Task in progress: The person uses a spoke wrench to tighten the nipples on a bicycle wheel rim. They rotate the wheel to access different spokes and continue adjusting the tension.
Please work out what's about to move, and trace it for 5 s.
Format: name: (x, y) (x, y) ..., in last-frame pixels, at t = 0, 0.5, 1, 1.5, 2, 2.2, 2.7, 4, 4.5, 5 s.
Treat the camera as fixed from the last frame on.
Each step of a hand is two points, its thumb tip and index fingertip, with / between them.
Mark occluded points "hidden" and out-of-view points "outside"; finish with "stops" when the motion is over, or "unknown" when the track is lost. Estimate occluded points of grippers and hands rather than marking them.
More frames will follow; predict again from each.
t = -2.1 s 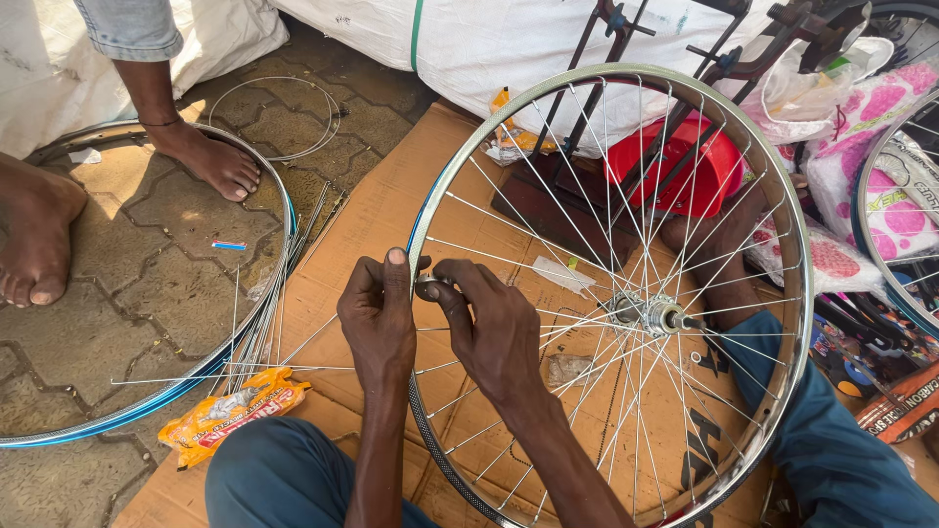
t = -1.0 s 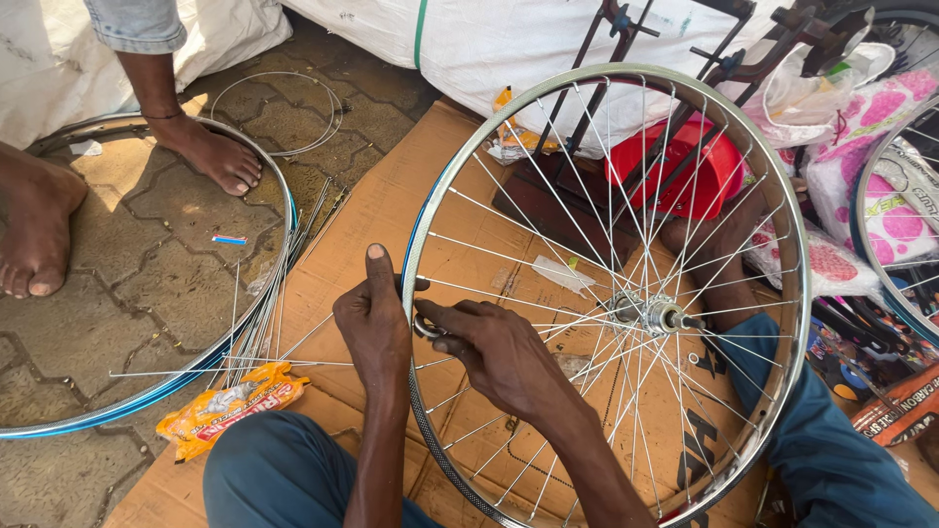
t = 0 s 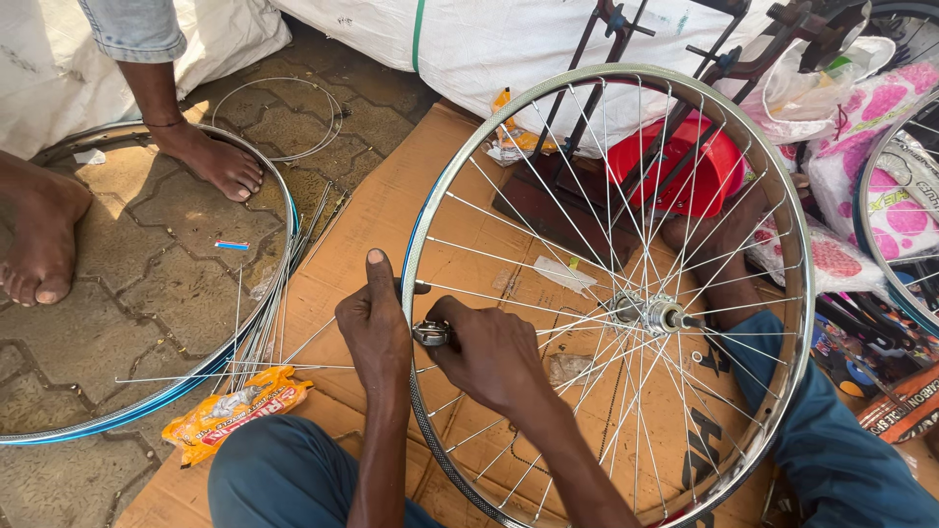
round metal spoke wrench: (431, 333) (431, 330) (432, 333) (430, 332) (439, 327) (462, 350) (434, 363) (446, 253) stops
left hand: (374, 256)/(413, 314) (375, 254)/(420, 309) (375, 255)/(422, 300) (376, 255)/(423, 297) (377, 253)/(423, 298) (375, 249)/(412, 313) (376, 252)/(423, 292) (353, 268)/(415, 246) (350, 268)/(417, 246) (358, 268)/(417, 246)
right hand: (441, 349)/(453, 334) (411, 357)/(415, 321) (430, 346)/(443, 320) (431, 345)/(445, 321) (433, 353)/(451, 333) (455, 374)/(455, 327) (457, 366)/(450, 352) (447, 263)/(469, 249) (431, 272)/(453, 261) (452, 230)/(462, 252)

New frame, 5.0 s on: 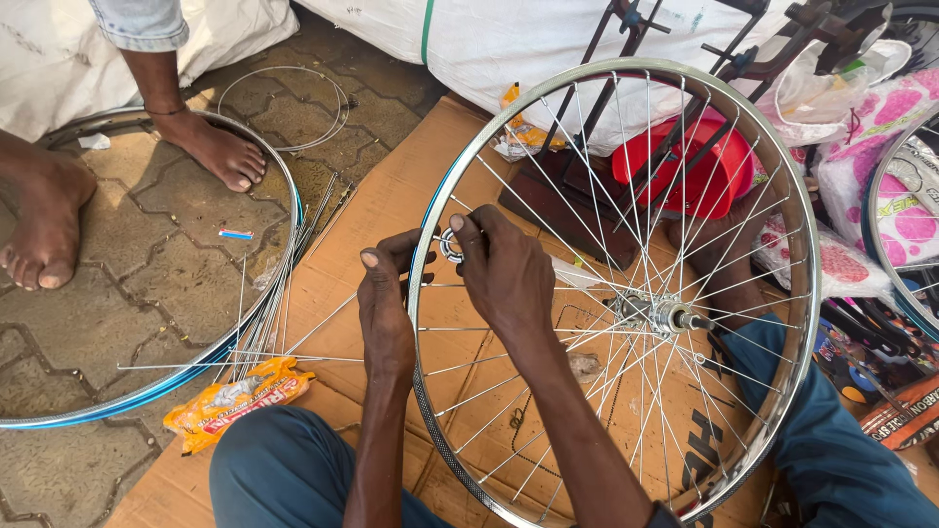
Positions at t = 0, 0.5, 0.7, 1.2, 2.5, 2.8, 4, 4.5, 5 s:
round metal spoke wrench: (453, 245) (457, 245) (458, 248) (448, 239) (449, 239) (457, 241) (441, 281) (445, 282) (447, 288)
left hand: (364, 254)/(423, 235) (366, 255)/(421, 238) (368, 253)/(421, 237) (369, 253)/(425, 237) (387, 247)/(423, 263) (393, 242)/(416, 275) (382, 238)/(428, 261) (394, 246)/(423, 274) (399, 242)/(418, 278)
right hand: (461, 219)/(469, 242) (453, 251)/(476, 232) (440, 262)/(461, 240) (450, 259)/(456, 253) (445, 233)/(464, 252) (451, 263)/(460, 248) (449, 297)/(463, 280) (428, 310)/(440, 271) (442, 302)/(455, 276)

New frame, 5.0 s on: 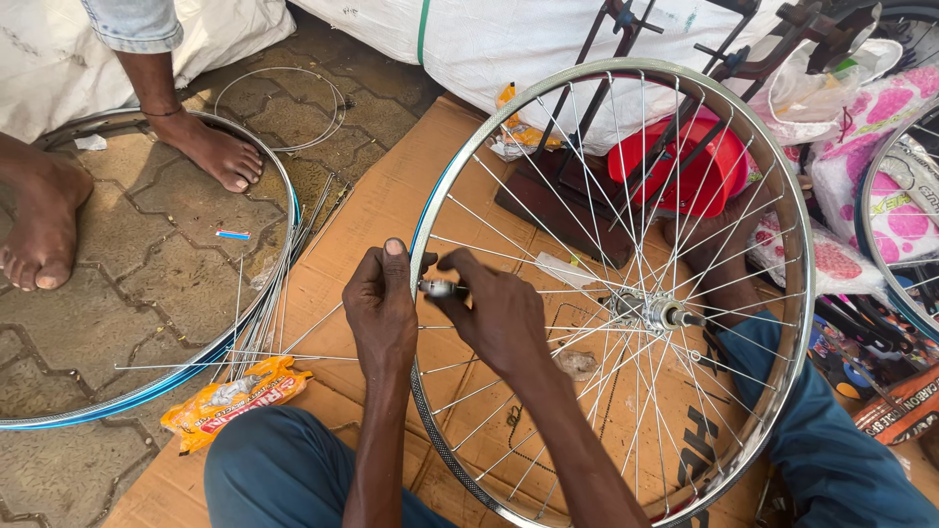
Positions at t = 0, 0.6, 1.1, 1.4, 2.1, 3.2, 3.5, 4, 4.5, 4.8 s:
round metal spoke wrench: (442, 289) (439, 280) (441, 283) (437, 288) (430, 286) (436, 286) (432, 285) (443, 325) (433, 327) (432, 329)
left hand: (393, 244)/(413, 280) (391, 243)/(408, 282) (393, 239)/(408, 283) (393, 244)/(413, 276) (391, 244)/(408, 284) (397, 244)/(415, 281) (393, 249)/(413, 278) (368, 243)/(416, 291) (380, 242)/(403, 312) (372, 246)/(417, 291)
right hand: (438, 303)/(450, 277) (423, 314)/(440, 278) (424, 319)/(436, 276) (433, 291)/(450, 283) (435, 310)/(443, 302) (439, 279)/(442, 270) (426, 298)/(431, 290) (447, 350)/(444, 309) (412, 364)/(428, 329) (425, 347)/(446, 322)

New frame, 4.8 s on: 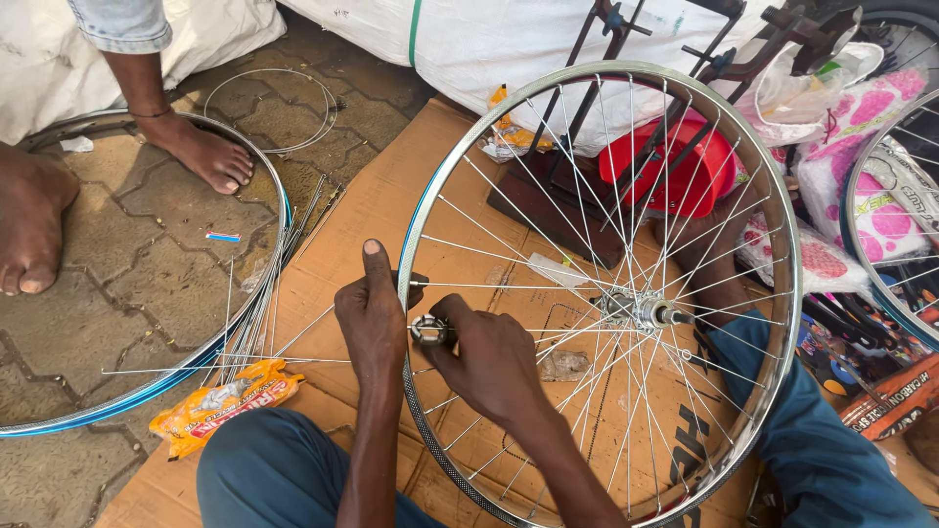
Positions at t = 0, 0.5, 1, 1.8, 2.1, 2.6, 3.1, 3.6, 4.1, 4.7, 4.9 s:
round metal spoke wrench: (430, 330) (433, 328) (430, 330) (425, 328) (429, 332) (429, 332) (441, 234) (435, 233) (469, 251) (449, 234) (443, 233)
left hand: (369, 248)/(414, 293) (374, 246)/(418, 289) (367, 247)/(417, 285) (372, 248)/(419, 285) (374, 246)/(419, 289) (374, 247)/(420, 285) (396, 251)/(416, 229) (382, 251)/(401, 282) (387, 251)/(403, 271) (395, 249)/(403, 266) (382, 249)/(403, 282)
right hand: (422, 348)/(444, 324) (419, 366)/(436, 331) (425, 360)/(439, 323) (429, 333)/(445, 314) (423, 367)/(436, 326) (428, 329)/(445, 314) (430, 245)/(441, 241) (430, 239)/(459, 252) (453, 265)/(484, 222) (439, 241)/(462, 245) (446, 232)/(464, 250)

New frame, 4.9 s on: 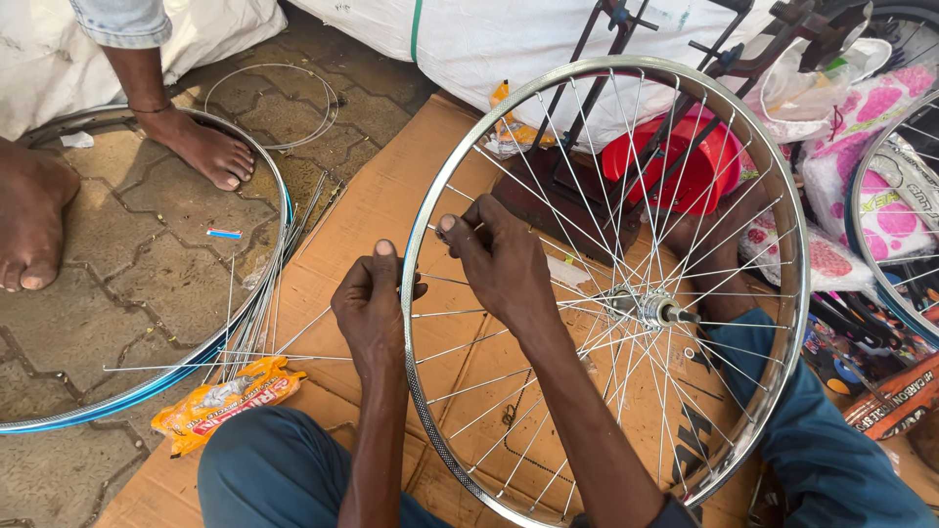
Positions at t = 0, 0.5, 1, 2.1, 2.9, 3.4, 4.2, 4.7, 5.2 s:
round metal spoke wrench: (445, 230) (440, 283) (426, 275) (434, 283) (432, 283) (437, 279) (437, 278) (440, 277) (433, 318)
left hand: (383, 246)/(405, 279) (394, 254)/(404, 268) (374, 249)/(396, 260) (386, 249)/(405, 259) (377, 245)/(407, 267) (380, 249)/(409, 270) (380, 250)/(410, 272) (370, 246)/(407, 297) (368, 246)/(391, 313)
right hand: (448, 229)/(466, 247) (442, 293)/(441, 268) (436, 291)/(442, 289) (449, 305)/(458, 284) (437, 302)/(455, 288) (414, 300)/(427, 271) (420, 298)/(435, 262) (428, 299)/(451, 284) (435, 349)/(429, 294)

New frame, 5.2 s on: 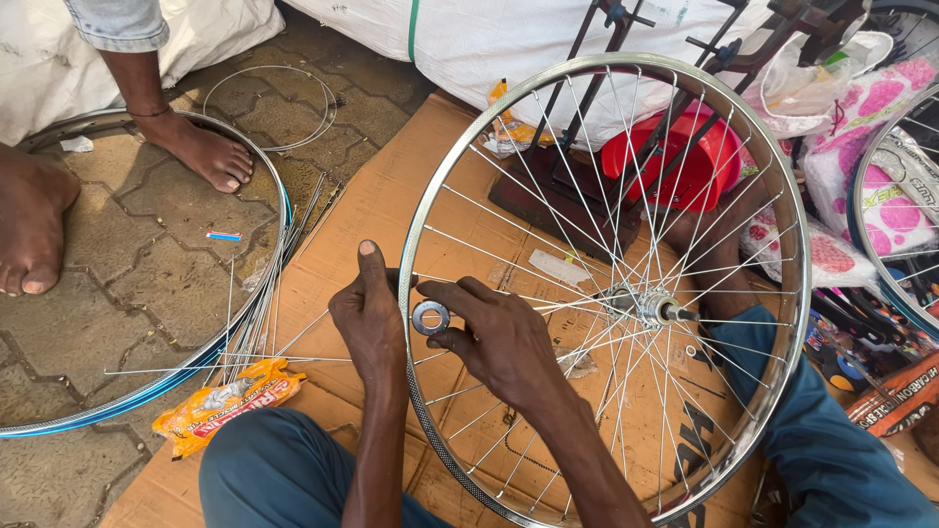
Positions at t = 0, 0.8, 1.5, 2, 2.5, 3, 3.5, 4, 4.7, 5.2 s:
round metal spoke wrench: (430, 317) (427, 317) (429, 319) (429, 317) (429, 315) (457, 299) (433, 357) (433, 254) (434, 262) (432, 262)
left hand: (363, 245)/(388, 312) (365, 243)/(395, 309) (368, 245)/(411, 292) (374, 243)/(411, 290) (376, 243)/(411, 287) (377, 242)/(412, 286) (376, 241)/(412, 287) (391, 242)/(414, 235) (391, 242)/(405, 260) (390, 243)/(403, 268)
right hand: (432, 348)/(426, 293) (416, 350)/(433, 325) (425, 321)/(449, 300) (419, 345)/(440, 328) (422, 353)/(432, 310) (447, 318)/(461, 299) (435, 379)/(428, 333) (425, 270)/(437, 252) (429, 268)/(450, 240) (435, 275)/(449, 261)

